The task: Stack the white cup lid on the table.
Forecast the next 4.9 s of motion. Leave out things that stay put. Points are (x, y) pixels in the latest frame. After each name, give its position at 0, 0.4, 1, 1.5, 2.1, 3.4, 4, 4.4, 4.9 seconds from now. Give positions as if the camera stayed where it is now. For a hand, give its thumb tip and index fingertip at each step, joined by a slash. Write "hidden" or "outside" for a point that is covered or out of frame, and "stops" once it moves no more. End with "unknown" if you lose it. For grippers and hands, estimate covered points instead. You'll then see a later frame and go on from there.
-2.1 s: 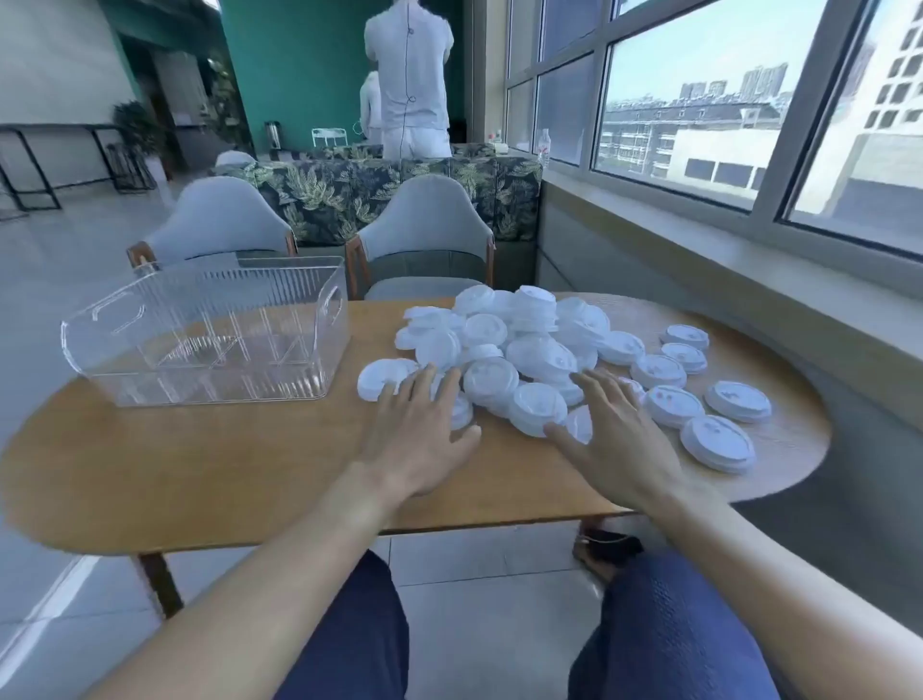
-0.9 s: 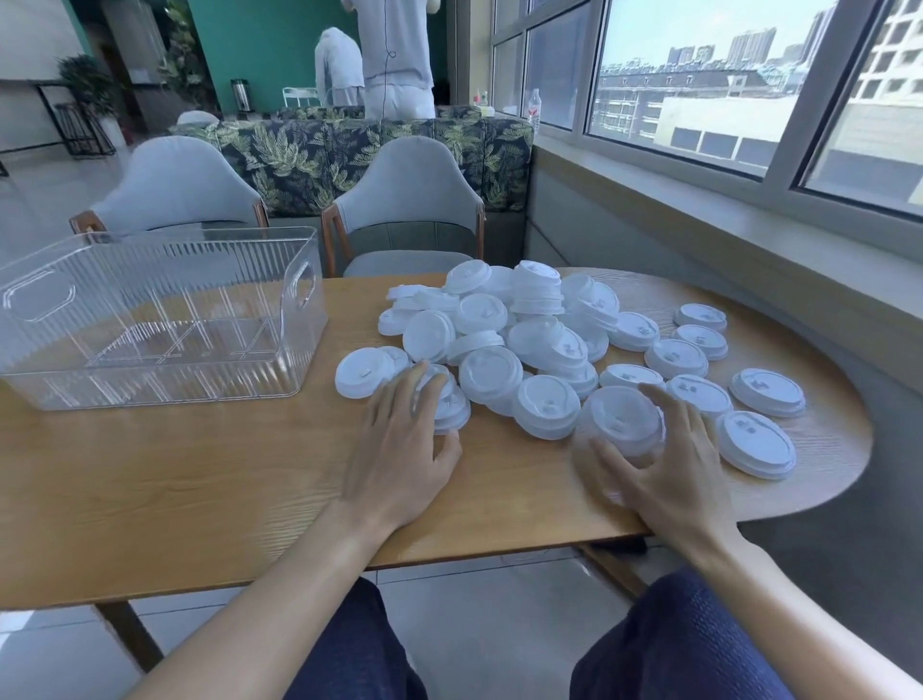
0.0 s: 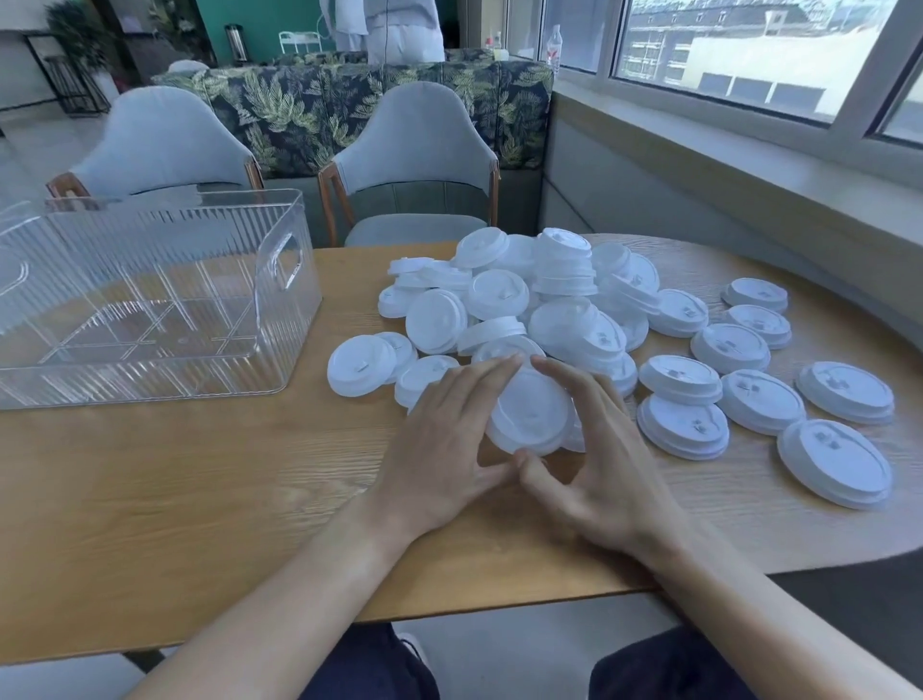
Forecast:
white cup lid: (528, 410) (531, 417) (509, 402) (503, 399) (495, 395) (511, 468) (518, 476) stops
white cup lid: (581, 408) (581, 408) (581, 408) (583, 404) (565, 431) (515, 490) hidden hidden hidden
left hand: (531, 456)/(517, 354) (536, 462)/(517, 364) (523, 449)/(494, 360) (530, 446)/(490, 348) (513, 434)/(480, 348) (530, 515)/(493, 392) (540, 513)/(506, 401) (537, 507)/(505, 420) (533, 505)/(509, 417)
right hand: (524, 455)/(536, 363) (527, 459)/(536, 365) (584, 412)/(586, 363) (553, 433)/(603, 375) (545, 472)/(572, 392) (575, 448)/(562, 441) (539, 498)/(544, 446) (530, 499)/(536, 432) (528, 496)/(535, 430)

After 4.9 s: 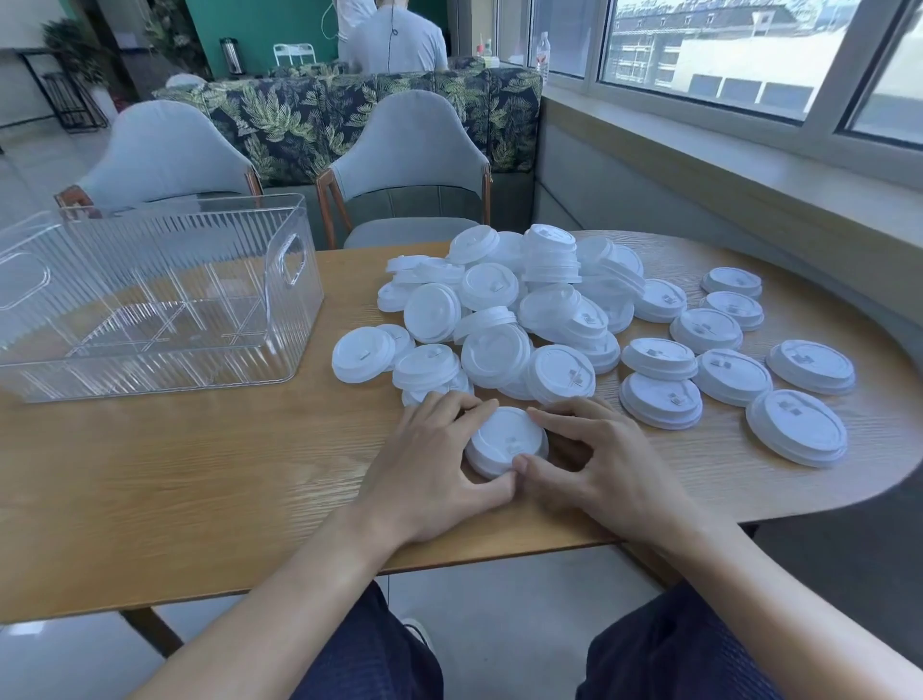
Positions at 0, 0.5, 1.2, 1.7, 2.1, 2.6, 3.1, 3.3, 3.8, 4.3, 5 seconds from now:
white cup lid: (506, 440) (507, 440) (503, 434) (503, 434) (501, 434) (473, 402) (469, 398) (472, 401) (496, 424) (506, 438) (505, 440)
white cup lid: (560, 374) (560, 374) (559, 378) (556, 381) (564, 382) (556, 409) (512, 440) (512, 441) (511, 458) hidden hidden
left hand: (521, 468)/(500, 395) (525, 467)/(500, 389) (521, 465)/(492, 380) (521, 465)/(492, 380) (521, 466)/(492, 380) (495, 438)/(459, 376) (487, 433)/(455, 374) (489, 437)/(460, 377) (510, 463)/(482, 394) (520, 477)/(494, 392) (518, 472)/(499, 396)
right hand: (517, 461)/(523, 406) (518, 460)/(526, 407) (541, 401)/(586, 337) (547, 402)/(581, 336) (545, 402)/(586, 341) (531, 425)/(565, 375) (475, 454)/(524, 416) (472, 459)/(524, 418) (533, 438)/(538, 396) (515, 461)/(523, 400) (516, 460)/(524, 405)

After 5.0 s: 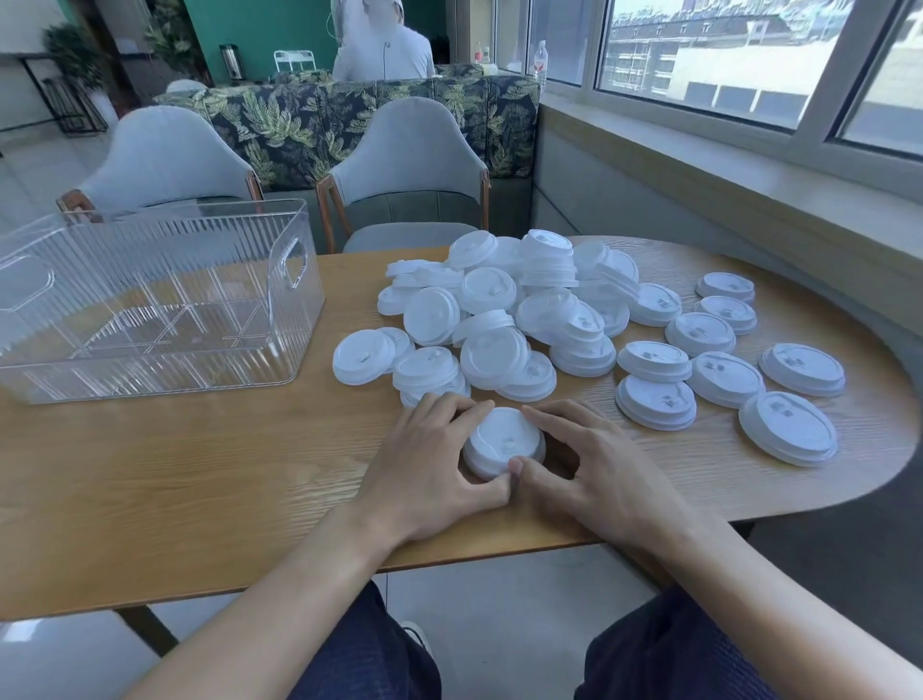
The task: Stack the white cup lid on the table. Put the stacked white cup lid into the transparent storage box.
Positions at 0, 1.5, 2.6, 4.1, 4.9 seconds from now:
white cup lid: (503, 440) (342, 397) (260, 297) (304, 302) (304, 302)
left hand: (516, 471)/(497, 398) (372, 441)/(347, 369) (268, 323)/(263, 285) (283, 270)/(280, 258) (432, 400)/(412, 355)
right hand: (514, 460)/(522, 406) (452, 428)/(454, 434) (383, 414)/(396, 428) (401, 417)/(405, 423) (517, 419)/(513, 399)

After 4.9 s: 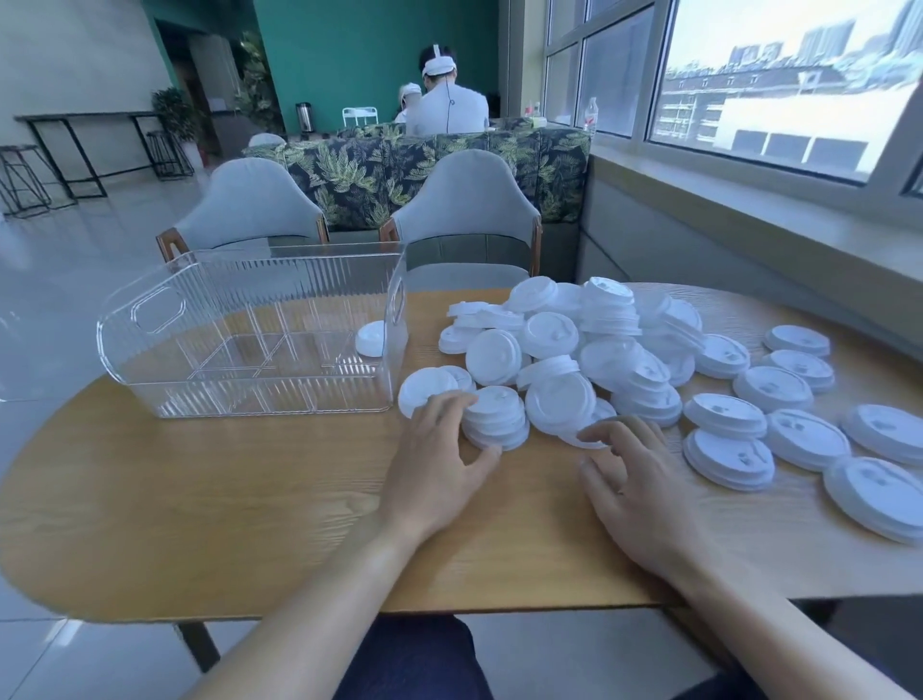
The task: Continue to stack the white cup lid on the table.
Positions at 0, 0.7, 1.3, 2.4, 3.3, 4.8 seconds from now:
white cup lid: (493, 410) (493, 408) (486, 403) (535, 508) (519, 498) (456, 411)
left hand: (496, 441)/(477, 395) (514, 412)/(484, 377) (509, 411)/(474, 388) (529, 538)/(551, 470) (542, 530)/(536, 459) (472, 427)/(448, 381)
right hand: (582, 466)/(579, 446) (563, 437)/(591, 382) (572, 436)/(593, 387) (584, 480)/(587, 471) (582, 481)/(585, 472) (511, 454)/(521, 423)

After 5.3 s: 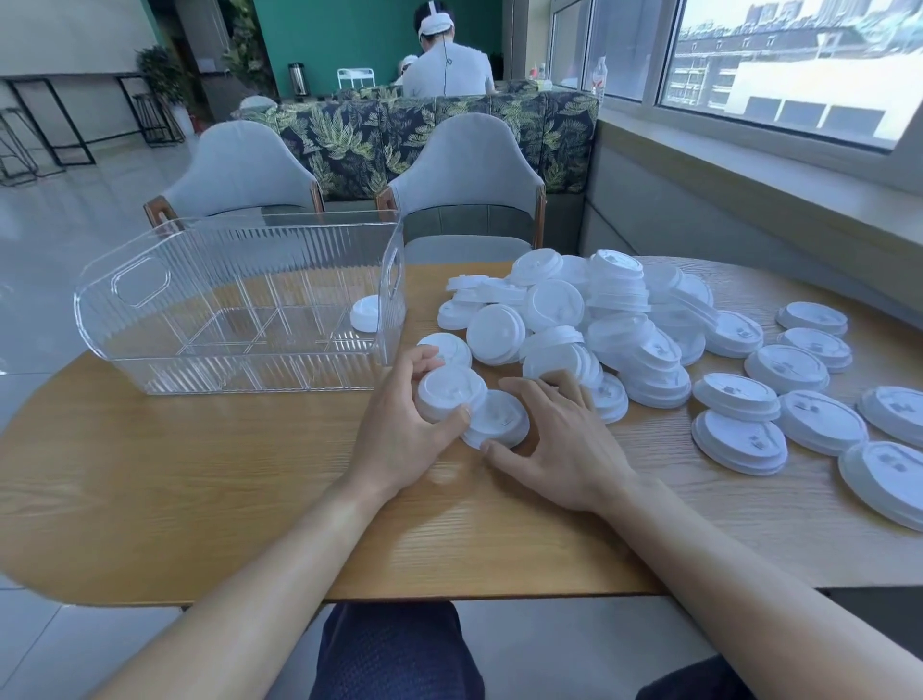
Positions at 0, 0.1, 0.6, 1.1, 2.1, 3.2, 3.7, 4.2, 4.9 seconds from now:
white cup lid: (451, 393) (452, 394) (466, 405) (487, 418) (516, 443) (514, 439) (502, 418) (502, 414) (484, 407)
white cup lid: (496, 419) (496, 418) (512, 446) (521, 455) hidden hidden hidden hidden hidden
white cup lid: (560, 367) (560, 367) (560, 367) (560, 367) (560, 367) (560, 367) (560, 367) (572, 382) (566, 446)
left hand: (469, 411)/(439, 352) (470, 412)/(438, 351) (480, 430)/(452, 364) (498, 439)/(469, 370) (534, 471)/(512, 393) (535, 471)/(505, 394) (522, 451)/(494, 383) (522, 446)/(488, 367) (503, 433)/(470, 374)
right hand: (484, 441)/(503, 381) (484, 437)/(503, 377) (487, 466)/(524, 397) (519, 480)/(531, 410) (535, 454)/(537, 423) (551, 440)/(554, 420) (558, 416)/(599, 352) (557, 408)/(594, 349) (554, 478)/(580, 414)

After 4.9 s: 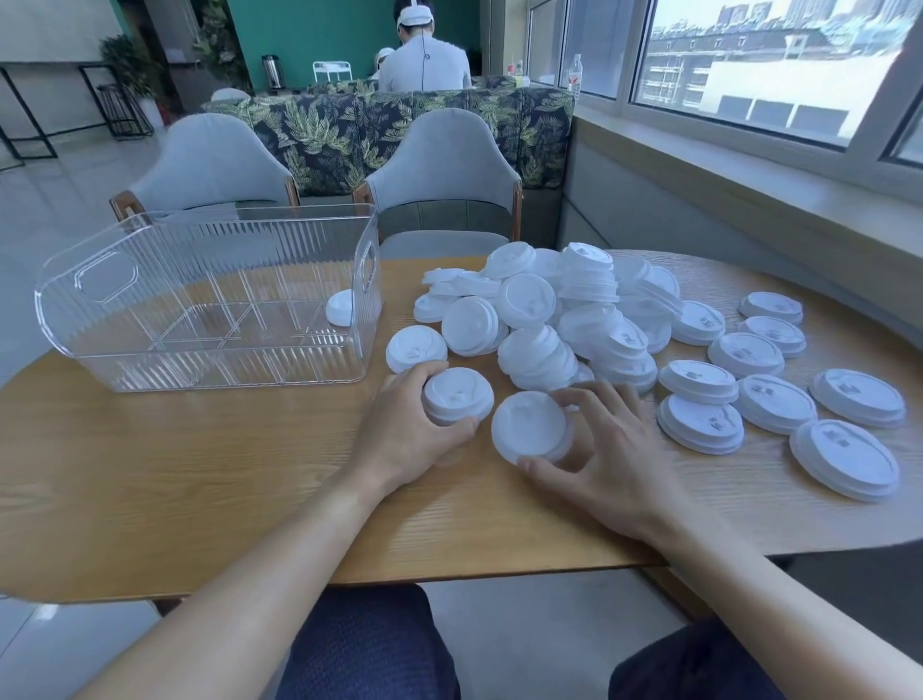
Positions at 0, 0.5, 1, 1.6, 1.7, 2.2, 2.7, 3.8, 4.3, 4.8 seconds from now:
white cup lid: (457, 395) (449, 406) (450, 403) (447, 402) (446, 402) (445, 400) (440, 392) (510, 421) stops
white cup lid: (531, 427) (516, 456) (515, 439) (519, 430) (514, 430) (508, 431) (508, 431) hidden hidden hidden
left hand: (476, 420)/(444, 364) (468, 433)/(439, 369) (475, 423)/(440, 360) (465, 422)/(438, 362) (466, 421)/(437, 360) (466, 421)/(433, 366) (464, 417)/(431, 369) (523, 460)/(508, 387) stops
right hand: (524, 461)/(549, 400) (518, 484)/(523, 408) (506, 464)/(519, 401) (519, 451)/(535, 394) (526, 449)/(532, 392) (514, 451)/(527, 392) (535, 436)/(529, 394) (534, 421)/(531, 388) (530, 425)/(530, 394) (529, 426)/(528, 399)

